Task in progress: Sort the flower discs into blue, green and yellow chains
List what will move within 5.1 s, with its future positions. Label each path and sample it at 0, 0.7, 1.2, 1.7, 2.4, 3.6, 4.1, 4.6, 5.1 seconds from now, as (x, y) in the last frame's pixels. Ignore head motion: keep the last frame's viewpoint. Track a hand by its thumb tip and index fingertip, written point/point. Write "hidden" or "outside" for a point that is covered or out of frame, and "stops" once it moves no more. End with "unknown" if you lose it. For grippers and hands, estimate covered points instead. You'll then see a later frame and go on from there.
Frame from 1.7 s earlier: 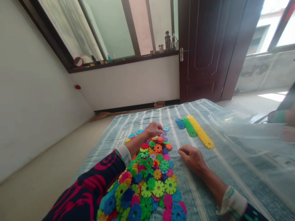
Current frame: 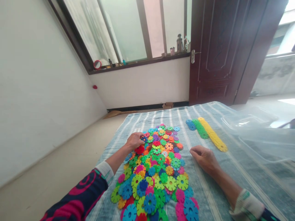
blue flower disc: (143, 138) (171, 128) (191, 125) (191, 124) (195, 128) stops
blue flower disc: hidden hidden hidden hidden hidden (129, 189) (129, 189) (129, 188) (163, 156)
left hand: (143, 143)/(145, 139) (170, 128)/(168, 127) (191, 122)/(188, 122) (191, 128)/(190, 125) (182, 128)/(183, 129) (130, 195)/(131, 193) (128, 195)/(128, 189) (129, 191)/(125, 189) (164, 153)/(160, 155)

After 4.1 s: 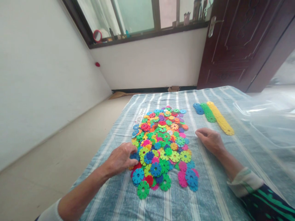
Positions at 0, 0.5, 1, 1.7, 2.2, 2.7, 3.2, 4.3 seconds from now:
blue flower disc: (135, 157) (135, 156) (167, 132) (198, 109) (197, 108) (197, 109) (201, 110) (201, 110)
left hand: (134, 161)/(134, 157) (135, 158)/(131, 156) (168, 131)/(164, 132) (200, 105)/(197, 106) (196, 110)/(196, 107) (196, 111)/(195, 108) (188, 129)/(187, 131) (187, 177)/(191, 178)

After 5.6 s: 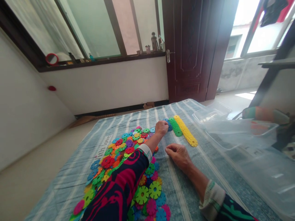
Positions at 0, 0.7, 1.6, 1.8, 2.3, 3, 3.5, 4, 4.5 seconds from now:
left hand: (170, 124)/(168, 124) (168, 131)/(167, 128) (140, 167)/(142, 164) (133, 163)/(136, 161) (143, 186)/(144, 180) (131, 170)/(134, 166) (138, 176)/(139, 171) (130, 170)/(133, 165) (135, 171)/(136, 166)
right hand: (166, 149)/(165, 153) (166, 150)/(165, 153) (167, 152)/(166, 155) (167, 153)/(166, 155) (167, 153)/(167, 156) stops

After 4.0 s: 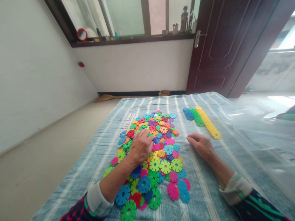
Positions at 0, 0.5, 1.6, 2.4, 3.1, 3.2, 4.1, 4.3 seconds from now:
blue flower disc: hidden hidden hidden (156, 140) (155, 140) (154, 139) (179, 124) (185, 118)
left hand: (152, 142)/(153, 139) (156, 144)/(156, 141) (156, 140)/(154, 140) (156, 142)/(159, 135) (155, 143)/(158, 140) (155, 142)/(157, 142) (177, 123)/(176, 124) (183, 117)/(184, 117)
right hand: (188, 138)/(186, 140) (188, 138)/(186, 140) (188, 138)/(186, 140) (188, 138)/(186, 140) (187, 138)/(186, 140) (187, 138)/(186, 140) (195, 129)/(193, 133) (198, 128)/(196, 132)

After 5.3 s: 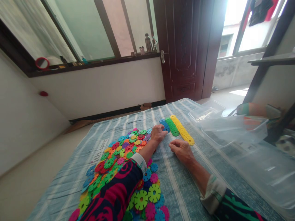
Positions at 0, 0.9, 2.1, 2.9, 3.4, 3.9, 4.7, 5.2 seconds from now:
blue flower disc: hidden hidden hidden hidden (137, 169) (137, 174) (148, 151) (165, 129)
left hand: (166, 132)/(165, 129) (162, 132)/(162, 131) (133, 172)/(136, 171) (132, 174)/(138, 170) (135, 179)/(139, 173) (134, 180)/(136, 175) (149, 152)/(150, 153) (164, 129)/(166, 129)

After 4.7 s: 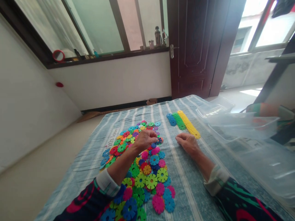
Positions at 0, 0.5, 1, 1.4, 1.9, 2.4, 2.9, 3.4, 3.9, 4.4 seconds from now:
blue flower disc: (156, 139) (171, 122) (172, 123) (173, 123) stops
left hand: (157, 140)/(157, 142) (170, 122)/(172, 122) (171, 123)/(172, 120) (173, 126)/(172, 123) (174, 125)/(173, 122) (172, 126)/(170, 123) (173, 125)/(171, 123) (160, 135)/(162, 136) (149, 151)/(151, 150) (154, 166)/(155, 159)

